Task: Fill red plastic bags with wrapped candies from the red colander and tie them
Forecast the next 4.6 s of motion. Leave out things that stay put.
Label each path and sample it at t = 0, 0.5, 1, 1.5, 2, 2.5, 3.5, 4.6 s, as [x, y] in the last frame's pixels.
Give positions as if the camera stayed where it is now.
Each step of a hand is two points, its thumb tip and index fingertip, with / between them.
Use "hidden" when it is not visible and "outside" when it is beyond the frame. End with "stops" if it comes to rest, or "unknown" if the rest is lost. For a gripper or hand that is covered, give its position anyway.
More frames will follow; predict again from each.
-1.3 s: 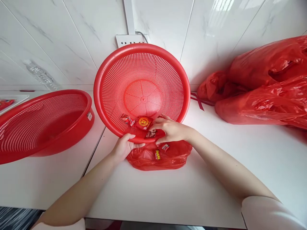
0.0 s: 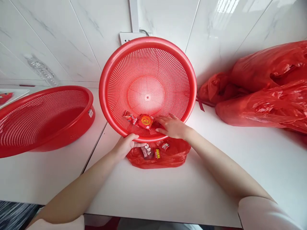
red and gold candy pouch: [146, 121] [146, 121] [146, 121] [146, 121] [146, 121] [146, 121] hidden [155, 117]
red and white wrapped candy: [130, 117] [130, 117] [130, 117] [130, 117] [139, 123] [151, 117] [150, 134] [150, 151]
dark red wrapped candy: [163, 117] [162, 118] [167, 141] [169, 154] stops
left hand: [140, 136]/[144, 133] [139, 135]/[143, 130] [138, 134]/[144, 129] [144, 138]/[145, 127] [144, 138]/[146, 126] [143, 137]/[147, 128] [139, 134]/[146, 130] [138, 134]/[143, 129]
right hand: [157, 129]/[155, 119] [161, 121]/[157, 115] [166, 139]/[160, 136] [140, 132]/[135, 116] [141, 135]/[137, 120] [153, 116]/[149, 114] [155, 139]/[146, 139] [160, 110]/[155, 112]

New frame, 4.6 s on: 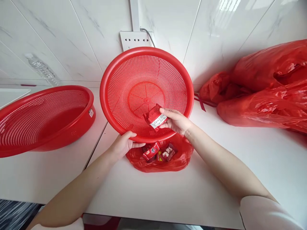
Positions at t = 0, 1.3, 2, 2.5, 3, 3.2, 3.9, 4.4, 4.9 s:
red plastic colander: [147, 95] [139, 100] [138, 101] [140, 101] [138, 103] [139, 103] [135, 104] stops
red plastic colander: [46, 119] [46, 119] [46, 119] [46, 119] [27, 125] [19, 126] outside stops
red and gold candy pouch: [155, 117] [161, 138] [171, 148] stops
left hand: [138, 134]/[144, 128] [132, 126]/[139, 124] [128, 121]/[138, 128] [129, 127]/[132, 126] [88, 121]/[83, 109] [91, 118]/[88, 108] [133, 152]/[120, 154] [108, 117]/[109, 116] [128, 109]/[127, 110]
right hand: [160, 109]/[155, 112] [169, 139]/[160, 144] [179, 123]/[172, 114] [163, 119]/[165, 114] [165, 120]/[166, 113] [164, 119]/[165, 112] [187, 133]/[181, 125] [197, 108]/[195, 107] [190, 137]/[188, 133]

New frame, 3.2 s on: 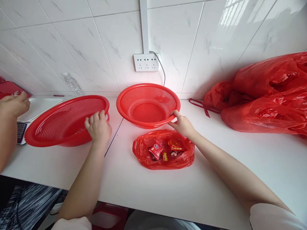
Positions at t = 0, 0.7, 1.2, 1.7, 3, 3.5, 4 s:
red plastic colander: [148, 106] [146, 105] [146, 105] [146, 105] [159, 97] [164, 83] [174, 57]
red plastic colander: [68, 121] [63, 120] [63, 120] [63, 120] [90, 113] [127, 103] hidden
red plastic bag: [164, 150] [164, 148] [162, 139] [165, 138] [161, 148] stops
left hand: [110, 119]/[107, 111] [142, 149]/[131, 149] [128, 113]/[129, 113] [143, 106]/[142, 107] [118, 121]/[121, 117] [133, 120]/[136, 121] [103, 84]/[119, 87]
right hand: [169, 122]/[170, 116] [190, 135]/[185, 128] [196, 111]/[195, 111] [192, 137]/[190, 132] [183, 104]/[179, 99] unknown

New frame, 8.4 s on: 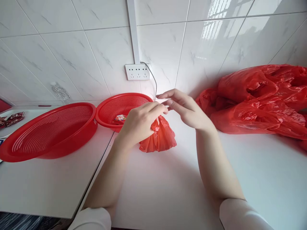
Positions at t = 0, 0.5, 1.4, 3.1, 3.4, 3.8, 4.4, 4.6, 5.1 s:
red plastic bag: [158, 137] [158, 138] [185, 135] hidden hidden hidden hidden hidden hidden
bundle of red plastic bags: [257, 118] [257, 118] [257, 118] [245, 113] [223, 111] [179, 105] [180, 102] [181, 103] [180, 109]
left hand: [156, 118]/[167, 118] [155, 109]/[160, 109] [156, 124]/[151, 129] [147, 126]/[143, 122] [146, 126]/[143, 122] [148, 127]/[145, 123] [172, 112]/[174, 106] [177, 110]/[179, 103] [178, 109]/[177, 107]
right hand: [169, 102]/[160, 100] [169, 105]/[165, 103] [217, 107]/[214, 113] [245, 124]/[254, 113] [228, 117]/[227, 113] [181, 120]/[181, 107] [186, 103]/[183, 103] [185, 104]/[180, 99] [212, 89]/[195, 82]

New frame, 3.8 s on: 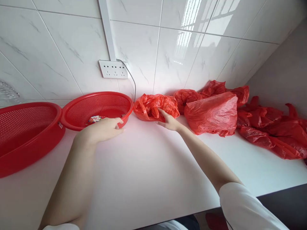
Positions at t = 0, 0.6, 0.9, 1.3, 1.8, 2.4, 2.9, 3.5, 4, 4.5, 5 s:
red plastic bag: hidden hidden hidden [158, 94] [164, 87] [182, 90] [165, 141] [123, 143] [123, 145] [140, 132] [133, 132]
bundle of red plastic bags: [156, 107] [156, 103] [158, 104] [158, 109] [163, 108] [149, 105] [162, 107] stops
left hand: [126, 129]/[123, 125] [149, 114]/[151, 108] [155, 111]/[156, 105] [156, 110]/[155, 109] [156, 110]/[156, 104] [147, 108]/[150, 107] [160, 115]/[163, 107] [99, 125]/[109, 123] [105, 136]/[100, 131] [115, 143]/[105, 128] [132, 144]/[140, 142]
right hand: [158, 121]/[158, 108] [161, 105]/[159, 105] [161, 105]/[157, 101] [180, 93]/[168, 86] [200, 89]/[188, 76] [209, 93]/[218, 74] [181, 104]/[176, 98] [149, 159]/[135, 149] [149, 146]/[145, 147] [172, 114]/[166, 111] [149, 132]/[143, 133]

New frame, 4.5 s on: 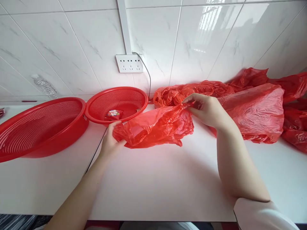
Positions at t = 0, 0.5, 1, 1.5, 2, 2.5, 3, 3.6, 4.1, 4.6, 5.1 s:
red plastic colander: [117, 105] [117, 105] [117, 105] [117, 105] [117, 105] [117, 105] [117, 105] [126, 101] [129, 100] [128, 99] [130, 97]
red plastic bag: [154, 127] [147, 126] [153, 140] [156, 145] [150, 143] [154, 146] [150, 146] [153, 144] stops
dark red wrapped candy: hidden hidden hidden hidden hidden hidden hidden [145, 114] [150, 112] [150, 114] [158, 122]
left hand: [130, 136]/[121, 120] [146, 138]/[154, 136] [138, 143]/[133, 134] [150, 144]/[149, 143] [150, 143]/[146, 146] [145, 144]/[148, 138] [118, 115]/[133, 126] [131, 130]/[131, 128] [133, 133]/[136, 129] stops
right hand: [191, 109]/[184, 104] [164, 127]/[158, 128] [172, 138]/[171, 136] [183, 132]/[176, 135] [161, 144]/[160, 130] [172, 144]/[165, 136] [170, 147]/[166, 147] [168, 137]/[168, 139] [150, 119]/[145, 118] [148, 116]/[146, 111] [159, 123]/[155, 119]

